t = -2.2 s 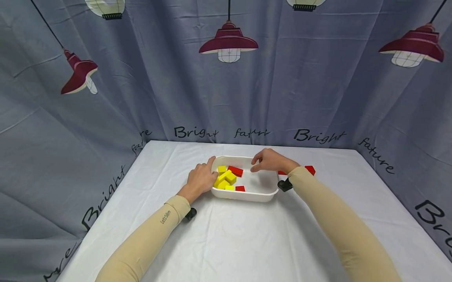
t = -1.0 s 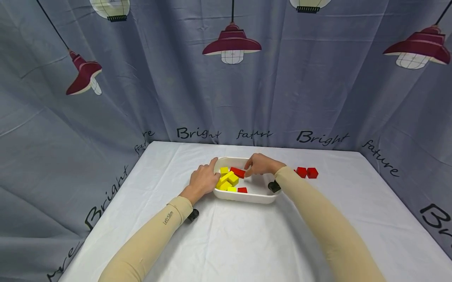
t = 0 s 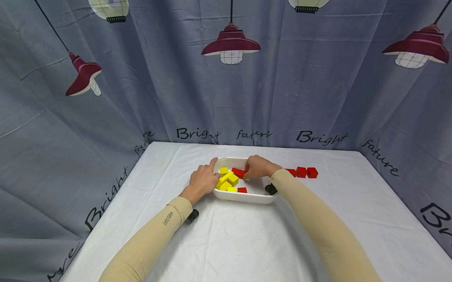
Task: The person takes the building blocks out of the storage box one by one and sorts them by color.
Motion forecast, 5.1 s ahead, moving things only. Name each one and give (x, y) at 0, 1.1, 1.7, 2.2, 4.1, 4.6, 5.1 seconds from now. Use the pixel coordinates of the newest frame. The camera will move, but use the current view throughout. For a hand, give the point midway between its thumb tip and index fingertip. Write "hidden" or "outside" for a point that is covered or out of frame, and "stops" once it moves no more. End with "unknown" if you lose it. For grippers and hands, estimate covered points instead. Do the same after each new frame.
long red block: (239, 172) (255, 165) (274, 164) (286, 165) (290, 181) stops
right hand: (250, 177) (267, 168) (287, 167) (298, 169) (303, 183) (303, 180) (294, 174)

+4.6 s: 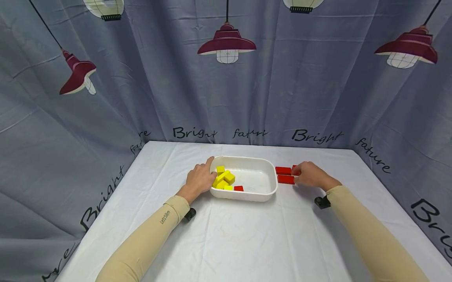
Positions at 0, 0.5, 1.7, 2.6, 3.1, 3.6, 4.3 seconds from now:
right hand: (298, 178) (289, 172) (261, 174) (249, 181) (246, 186) stops

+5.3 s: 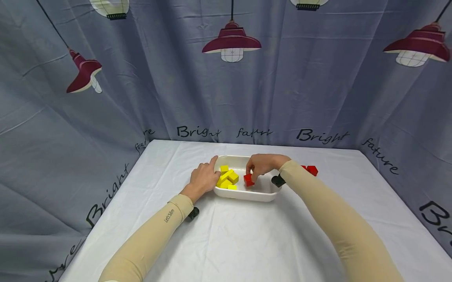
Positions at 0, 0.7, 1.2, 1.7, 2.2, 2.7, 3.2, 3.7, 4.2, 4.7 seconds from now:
red cube: (249, 180) (261, 171) (274, 167) (290, 166) (302, 169) (308, 174) (309, 179) stops
right hand: (256, 180) (269, 171) (282, 167) (298, 165) (308, 170) (315, 174) (317, 179) (317, 179) (316, 175) (304, 171)

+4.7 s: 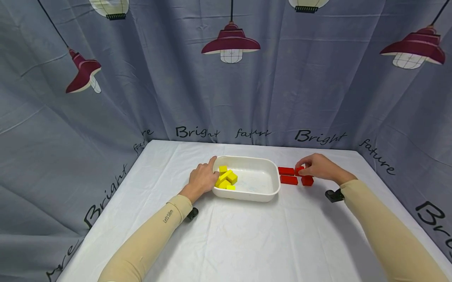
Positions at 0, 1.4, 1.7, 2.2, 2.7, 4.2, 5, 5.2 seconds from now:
yellow cube: (232, 178) (232, 178) (232, 178) (232, 178) (232, 178) (235, 178) (248, 172) (253, 172)
right hand: (303, 171) (268, 170) (260, 170) (251, 171) (243, 175) (241, 178) (254, 173) (259, 172)

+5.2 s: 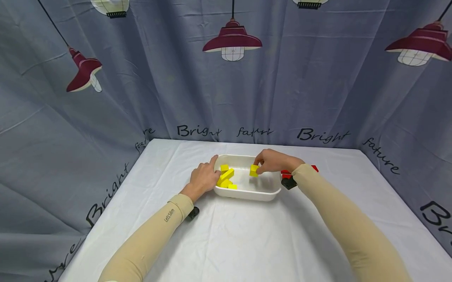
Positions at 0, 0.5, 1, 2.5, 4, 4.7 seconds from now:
yellow cube: (254, 171) (265, 170) (278, 171) (290, 192) (289, 195) (289, 195)
right hand: (261, 171) (272, 170) (284, 171) (296, 192) (294, 185) (277, 178)

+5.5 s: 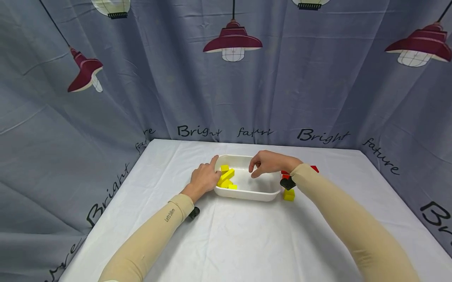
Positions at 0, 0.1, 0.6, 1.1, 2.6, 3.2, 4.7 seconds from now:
yellow cube: (232, 187) (232, 187) (232, 187) (232, 187) (236, 185) (238, 185) (264, 172)
right hand: (257, 175) (255, 175) (249, 178) (243, 183) (243, 187) (245, 186) (271, 174)

